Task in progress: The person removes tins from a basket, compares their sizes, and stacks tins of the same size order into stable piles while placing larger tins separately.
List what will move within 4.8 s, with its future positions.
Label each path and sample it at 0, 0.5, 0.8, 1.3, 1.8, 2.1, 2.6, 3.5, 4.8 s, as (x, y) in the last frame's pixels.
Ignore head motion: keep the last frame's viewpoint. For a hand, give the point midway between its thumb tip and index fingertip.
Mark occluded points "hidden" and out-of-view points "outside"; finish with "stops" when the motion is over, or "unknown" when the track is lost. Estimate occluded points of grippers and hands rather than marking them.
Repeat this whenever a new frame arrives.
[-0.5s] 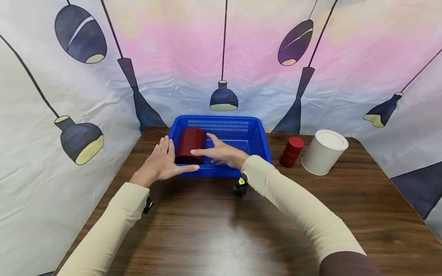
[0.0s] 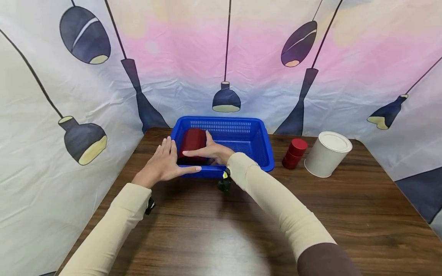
large dark red tin: (194, 146) (194, 146) (195, 146) (195, 146) (199, 145) (204, 140) (214, 125) (258, 130) (352, 179)
right hand: (191, 141) (188, 142) (189, 141) (190, 140) (194, 137) (200, 129) (211, 113) (259, 121) (363, 174)

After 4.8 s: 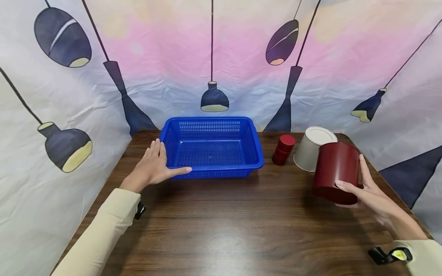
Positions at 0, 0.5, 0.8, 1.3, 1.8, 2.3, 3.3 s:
large dark red tin: (337, 172) (355, 176) (357, 171) (354, 168) (355, 169) stops
right hand: (347, 167) (363, 171) (363, 170) (355, 169) (355, 171) (355, 172) (359, 175)

